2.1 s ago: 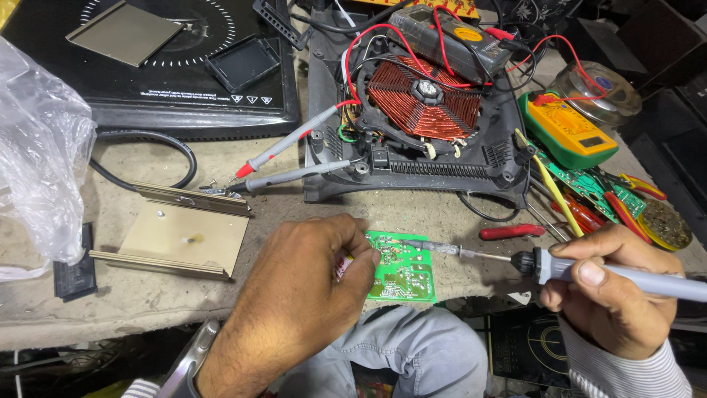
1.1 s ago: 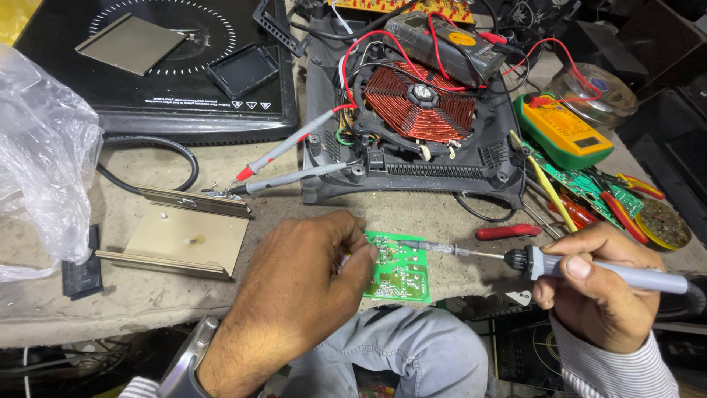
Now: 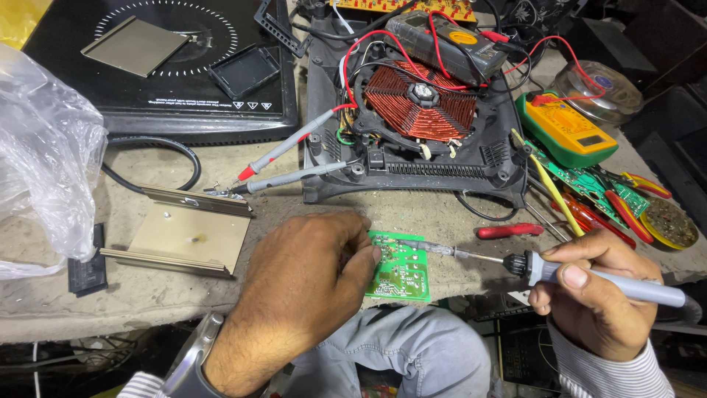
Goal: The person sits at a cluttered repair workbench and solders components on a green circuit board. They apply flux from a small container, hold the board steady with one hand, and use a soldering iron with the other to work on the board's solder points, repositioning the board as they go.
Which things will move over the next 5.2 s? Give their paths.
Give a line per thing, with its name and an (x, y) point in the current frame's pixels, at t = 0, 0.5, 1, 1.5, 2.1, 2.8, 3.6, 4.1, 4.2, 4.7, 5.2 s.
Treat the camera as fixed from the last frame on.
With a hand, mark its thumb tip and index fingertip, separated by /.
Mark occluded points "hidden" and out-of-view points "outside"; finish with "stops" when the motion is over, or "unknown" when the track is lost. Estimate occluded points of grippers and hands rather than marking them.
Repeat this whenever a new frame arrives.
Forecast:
grey-handled soldering iron: (532, 268) (560, 260) (533, 266) (536, 265) (532, 269) (561, 260) (537, 271) (542, 264) (544, 261) (541, 268) (538, 268)
right hand: (576, 270)/(558, 261) (613, 268)/(583, 260) (580, 265)/(558, 264) (581, 269)/(562, 264) (575, 270)/(556, 260) (613, 264)/(585, 258) (583, 271)/(564, 263) (587, 264)/(572, 261) (585, 257)/(570, 257) (586, 269)/(568, 265) (589, 269)/(570, 259)

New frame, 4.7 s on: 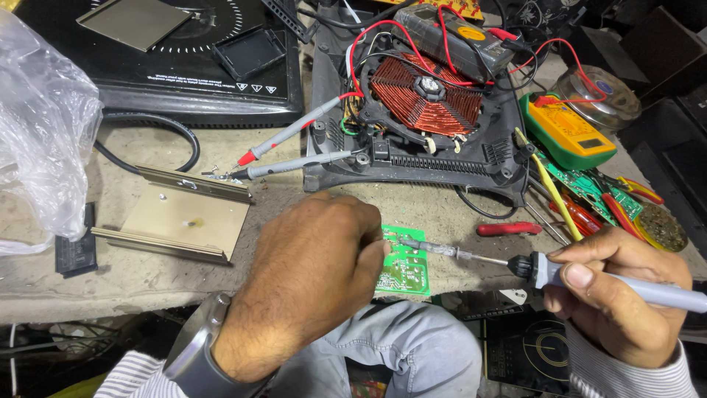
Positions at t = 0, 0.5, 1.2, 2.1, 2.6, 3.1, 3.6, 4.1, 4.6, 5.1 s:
green circuit board: (402, 260) (401, 260) (401, 260) (402, 260) (401, 260) (388, 259) (391, 257) (378, 249) (385, 249) (390, 249)
grey-handled soldering iron: (537, 269) (533, 268) (532, 272) (533, 277) (531, 277) (607, 268) (459, 225) (521, 266) (552, 265) (538, 267)
small pink container: hidden hidden hidden hidden hidden (299, 304) (324, 349) (285, 301) hidden hidden
left hand: (381, 246)/(369, 245) (382, 248)/(370, 243) (381, 254)/(370, 242) (384, 250)/(376, 244) (378, 249)/(375, 242) (346, 284)/(338, 277) (357, 334)/(346, 323) (329, 275)/(321, 262) (367, 268)/(360, 258) (374, 262)/(366, 253)
right hand: (581, 271)/(564, 266) (584, 271)/(566, 261) (580, 277)/(561, 266) (579, 287)/(562, 270) (578, 286)/(559, 271) (669, 311)/(630, 266) (437, 274)/(461, 234) (527, 304)/(547, 269) (595, 269)/(575, 262) (576, 269)/(561, 256)

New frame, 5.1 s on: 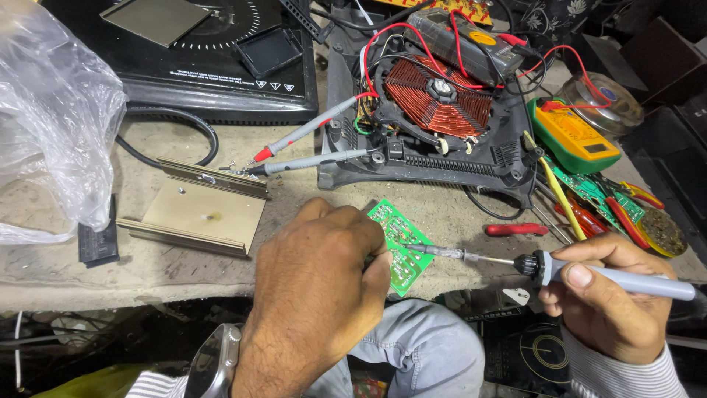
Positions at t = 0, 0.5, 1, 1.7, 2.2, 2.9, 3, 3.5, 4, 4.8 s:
grey-handled soldering iron: (542, 268) (537, 231) (532, 228) (531, 235) (531, 237) (528, 240) (529, 243) (549, 241) (534, 243) (529, 239)
left hand: (386, 259)/(377, 250) (384, 260)/(379, 248) (381, 264)/(383, 250) (381, 263)/(381, 253) (381, 270)/(386, 255) (378, 255)/(369, 249) (374, 254)/(365, 246) (364, 259)/(352, 252) (383, 269)/(376, 258) (384, 273)/(382, 258)
right hand: (581, 270)/(565, 257) (571, 225)/(554, 218) (561, 224)/(546, 217) (561, 232)/(550, 224) (562, 235)/(555, 226) (557, 240)/(546, 231) (560, 243)/(548, 234) (591, 242)/(575, 236) (568, 243)/(555, 232) (564, 244)/(549, 228)

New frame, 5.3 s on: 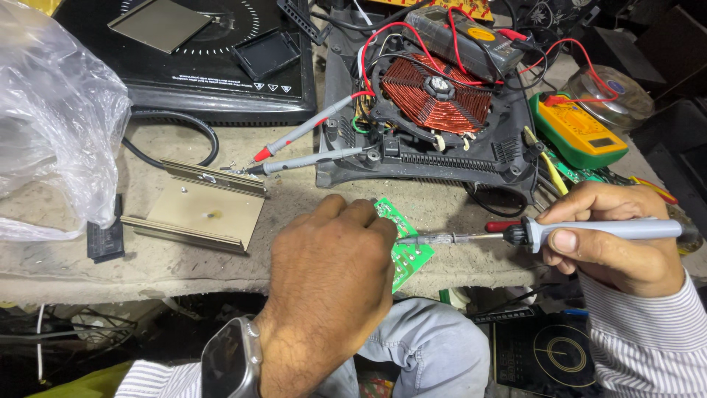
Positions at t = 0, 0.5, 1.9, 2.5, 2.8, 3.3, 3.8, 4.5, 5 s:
green circuit board: (405, 245) (390, 243) (407, 244) (391, 244) (392, 245) (389, 241) (392, 225) (407, 214) (397, 209)
grey-handled soldering iron: (530, 234) (558, 234) (531, 247) (536, 247) (545, 241) (457, 223) (454, 196) (449, 174) (431, 203)
left hand: (380, 264)/(377, 251) (349, 245)/(335, 236) (376, 263)/(373, 250) (354, 240)/(339, 236) (351, 230)/(336, 229) (352, 240)/(335, 238) (349, 246)/(343, 241) (381, 241)/(372, 233) (386, 258)/(371, 253)
right hand: (565, 234)/(549, 223) (598, 232)/(577, 225) (566, 250)/(553, 238) (576, 248)/(560, 242) (590, 253)/(564, 233) (392, 293)/(446, 238) (408, 265)/(449, 212) (405, 223)/(430, 184) (394, 237)/(418, 211)

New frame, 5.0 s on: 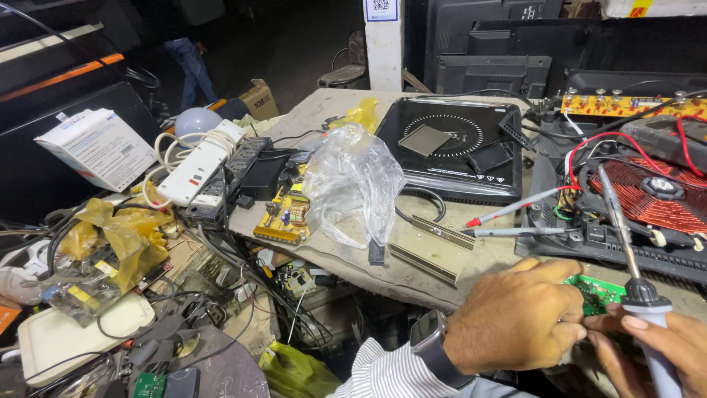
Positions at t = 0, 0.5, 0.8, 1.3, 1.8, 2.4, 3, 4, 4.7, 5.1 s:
green circuit board: (597, 296) (592, 299) (592, 301) (585, 305) (593, 308) stops
grey-handled soldering iron: (645, 303) (650, 311) (644, 319) outside outside outside outside outside outside outside
left hand: (577, 336)/(560, 328) (581, 352)/(572, 332) (581, 351)/(572, 334) (563, 337)/(553, 330) (561, 326)/(545, 327) (560, 322)/(543, 326) (563, 324)/(545, 326) (566, 324)/(547, 325) (578, 323)/(564, 318) (575, 325)/(563, 320)
right hand: (590, 331)/(625, 306) (599, 331)/(639, 325) (608, 340)/(636, 330) outside outside outside outside outside outside outside

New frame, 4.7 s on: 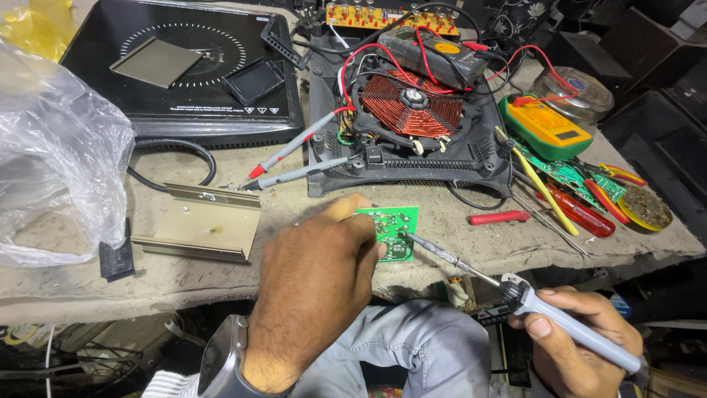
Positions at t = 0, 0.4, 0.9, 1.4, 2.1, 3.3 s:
grey-handled soldering iron: (520, 297) (515, 301) (503, 294) (501, 307) (507, 289) (508, 297)
right hand: (537, 320)/(545, 301) (531, 323)/(539, 302) (517, 319)/(525, 298) (511, 328)/(529, 302) (521, 312)/(532, 287) (525, 316)/(529, 298)

